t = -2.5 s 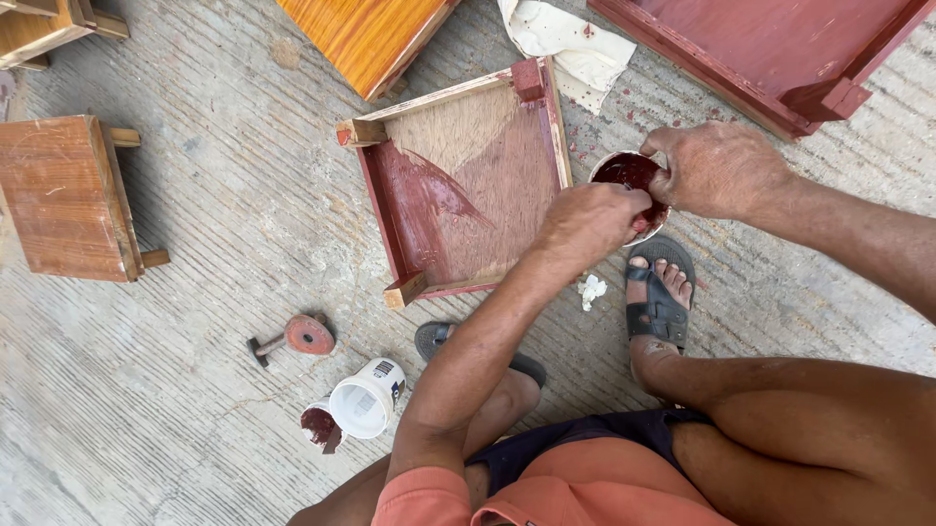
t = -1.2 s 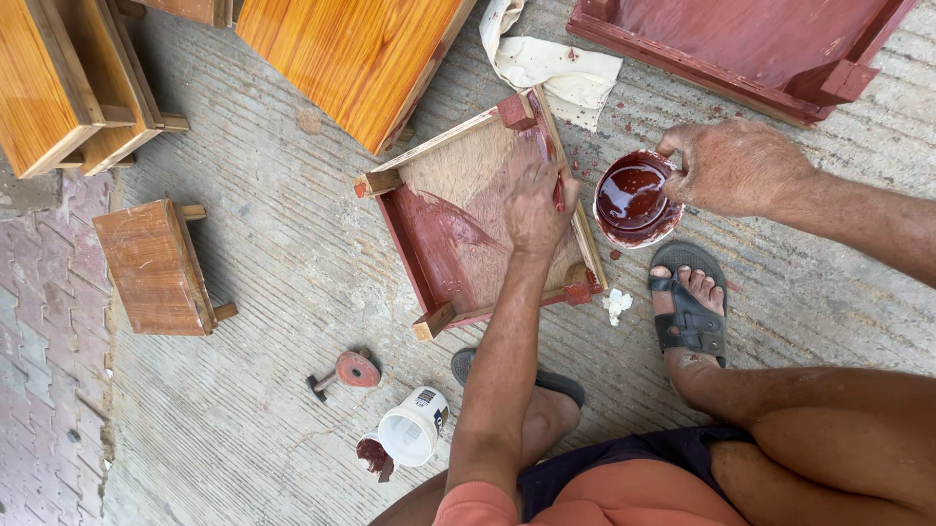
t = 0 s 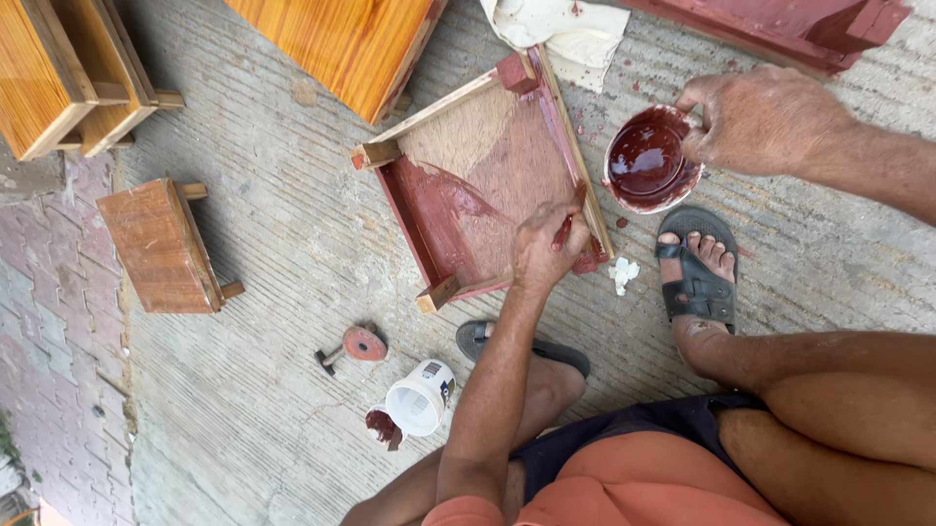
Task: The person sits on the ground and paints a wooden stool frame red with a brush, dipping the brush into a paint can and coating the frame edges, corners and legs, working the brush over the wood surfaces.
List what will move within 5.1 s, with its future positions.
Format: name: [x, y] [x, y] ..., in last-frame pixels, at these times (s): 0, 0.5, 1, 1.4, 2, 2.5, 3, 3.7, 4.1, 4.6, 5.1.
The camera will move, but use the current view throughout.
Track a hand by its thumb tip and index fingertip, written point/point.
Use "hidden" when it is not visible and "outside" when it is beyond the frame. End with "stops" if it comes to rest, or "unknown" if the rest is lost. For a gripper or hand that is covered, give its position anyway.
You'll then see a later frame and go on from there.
red-handled paintbrush: [567, 222] [567, 230] [554, 205] [581, 225] [566, 201] [562, 208] [570, 210] [567, 211] [591, 219] [661, 233] [566, 242]
white can of red paint: [654, 159] [658, 154] [661, 157] [661, 161] [658, 163] [658, 160] [653, 166] [649, 168] [650, 159] [661, 140] [666, 139]
left hand: [577, 213]/[574, 203] [578, 219]/[577, 211] [572, 207]/[567, 201] [607, 237]/[604, 241] [583, 195]/[579, 200] [583, 198]/[576, 196] [592, 207]/[583, 208] [599, 211]/[589, 213] [620, 225]/[591, 232] [671, 236]/[645, 231] [590, 236]/[580, 239]
right hand: [689, 153]/[690, 109] [692, 147]/[698, 103] [699, 148]/[702, 103] [697, 157]/[705, 110] [689, 160]/[696, 112] [691, 153]/[695, 108] [690, 159]/[692, 115] [679, 162]/[686, 116] [688, 155]/[688, 113] [696, 142]/[703, 101] [704, 136]/[709, 87]

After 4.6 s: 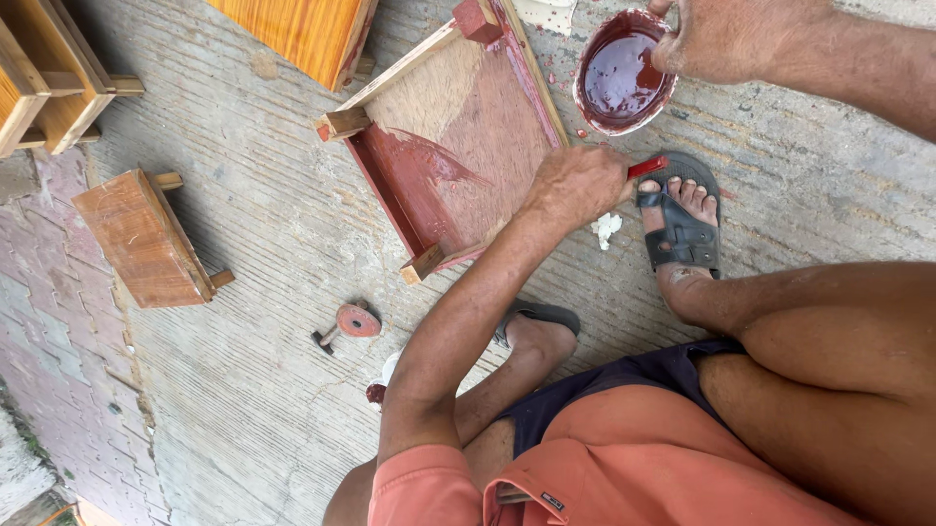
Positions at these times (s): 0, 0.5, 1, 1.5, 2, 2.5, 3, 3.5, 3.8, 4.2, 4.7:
red-handled paintbrush: [632, 172] [535, 190] [480, 144] [583, 81] [496, 56] [481, 74] outside outside outside outside outside
white can of red paint: [624, 72] [629, 70] [612, 74] [581, 60] [587, 20] [575, 31] outside [581, 0] stops
left hand: [641, 175]/[616, 172] [557, 181]/[548, 186] [493, 139]/[491, 131] [587, 77]/[580, 64] [480, 52]/[482, 45] [461, 73]/[463, 64] outside outside outside outside outside
right hand: [659, 70]/[665, 23] [667, 61]/[670, 7] [649, 61]/[650, 12] [607, 44]/[600, 5] [613, 7]/outside [600, 11]/outside outside outside outside outside outside

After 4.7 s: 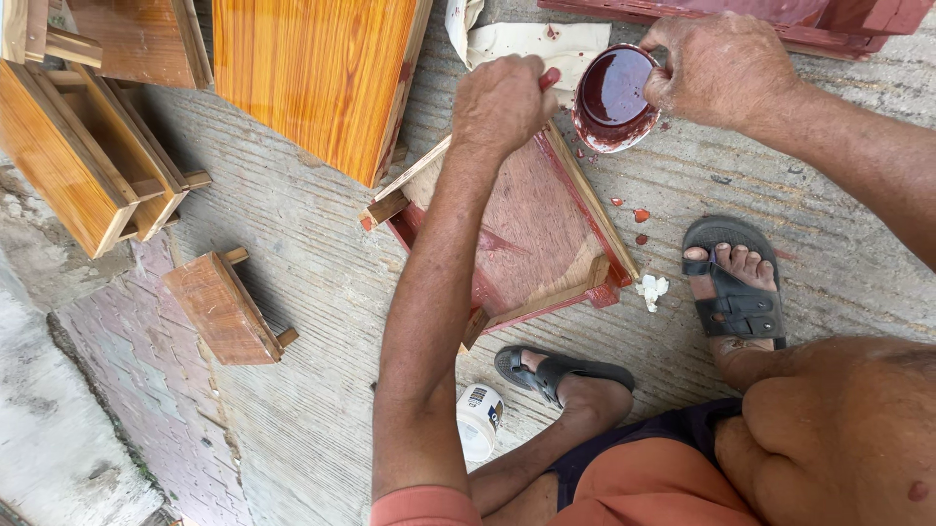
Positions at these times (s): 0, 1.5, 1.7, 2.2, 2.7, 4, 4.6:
red-handled paintbrush: [546, 80] [522, 150] [559, 115] [589, 136] [556, 54] [623, 189] [647, 237]
white can of red paint: [616, 99] [622, 92] [636, 81] [648, 71] [649, 72] [653, 76] [661, 78]
left hand: [556, 79]/[532, 88] [533, 136]/[526, 134] [562, 112]/[540, 104] [595, 148]/[588, 137] [549, 55]/[535, 54] [636, 203]/[627, 191] [648, 243]/[637, 233]
right hand: [650, 79]/[646, 39] [652, 78]/[651, 34] [669, 70]/[675, 22] [681, 63]/[683, 18] [693, 63]/[699, 30] [690, 57]/[721, 66] [689, 62]/[696, 36]

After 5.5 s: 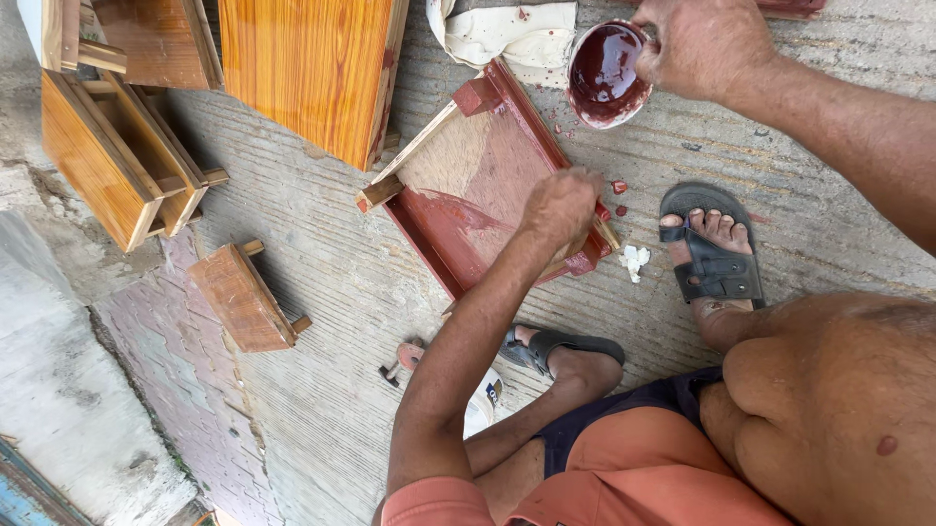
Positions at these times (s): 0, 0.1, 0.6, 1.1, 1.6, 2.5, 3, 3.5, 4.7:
red-handled paintbrush: [597, 209] [584, 204] [634, 158] [580, 154] [540, 176] [593, 211] [637, 226] [648, 227] [651, 230]
white can of red paint: [608, 75] [613, 89] [622, 136] [628, 146] stops
left hand: [584, 193]/[589, 184] [587, 201]/[582, 207] [637, 163]/[625, 145] [570, 158]/[569, 145] [515, 181]/[522, 174] [601, 206]/[596, 210] [640, 234]/[630, 226] [649, 240]/[637, 227] [656, 243]/[637, 235]
right hand: [622, 61]/[626, 15] [635, 75]/[640, 32] [640, 128]/[643, 89] [641, 136]/[649, 96] [639, 135]/[651, 94] [652, 122]/[650, 87] [642, 126]/[643, 87] [641, 129]/[640, 92] [633, 132]/[638, 91]

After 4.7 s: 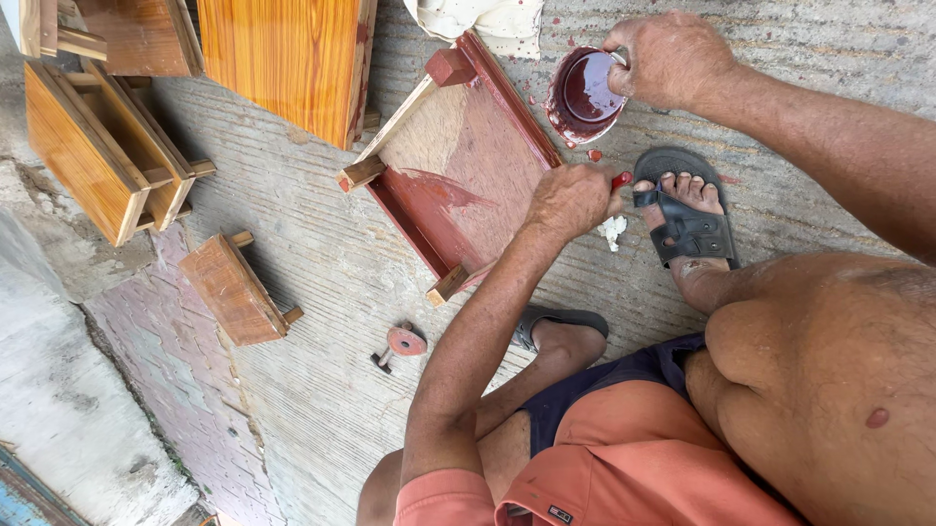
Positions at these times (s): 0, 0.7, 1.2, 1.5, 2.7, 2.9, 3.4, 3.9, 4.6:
red-handled paintbrush: [619, 181] [565, 156] [566, 165] [575, 142] [624, 174] [618, 161] [622, 172] [525, 89] [441, 114]
white can of red paint: [586, 95] [586, 88] [586, 82] [582, 71] [585, 64] [583, 66] [590, 60] [590, 56] [598, 59]
left hand: [623, 193]/[606, 187] [588, 158]/[570, 164] [575, 159]/[560, 154] [580, 149]/[557, 141] [631, 163]/[621, 173] [638, 159]/[634, 158] [607, 171]/[599, 162] [535, 74]/[516, 81] [443, 108]/[442, 105]
right hand: [590, 72]/[593, 34] [592, 69]/[596, 31] [591, 59]/[593, 22] [590, 56]/[596, 18] [594, 43]/[591, 2] [588, 43]/[589, 5] [609, 42]/[613, 0] [617, 36]/outside [619, 31]/[628, 14]

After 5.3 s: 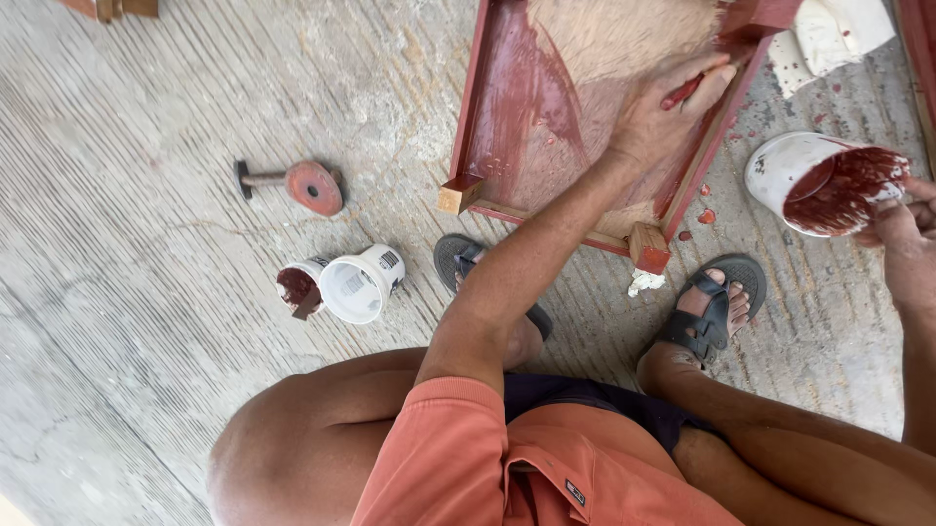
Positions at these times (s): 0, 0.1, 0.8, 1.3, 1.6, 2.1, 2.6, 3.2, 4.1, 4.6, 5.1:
red-handled paintbrush: [693, 85] [667, 109] [664, 73] [698, 70] [697, 75] [645, 125] [679, 84] [651, 158] [632, 175] [624, 136] [673, 129]
white can of red paint: [823, 184] [826, 183] [838, 179] [839, 179] [841, 180] [841, 178] [842, 179] [817, 187] [812, 73] [647, 37] [642, 32]
left hand: [723, 82]/[723, 71] [700, 98]/[705, 90] [655, 58]/[671, 67] [681, 47]/[700, 45] [682, 51]/[697, 50] [654, 106]/[654, 129] [687, 54]/[695, 72] [662, 144]/[662, 158] [639, 151]/[644, 170] [626, 120]/[638, 118] [671, 109]/[683, 105]
right hand: [893, 199]/[892, 179] [897, 197]/[891, 180] [912, 200]/[920, 186] [915, 209]/[916, 196] [920, 211]/[923, 198] [914, 210]/[915, 200] [919, 212]/[919, 200] [897, 213]/[889, 192] [866, 54]/[854, 59] outside outside

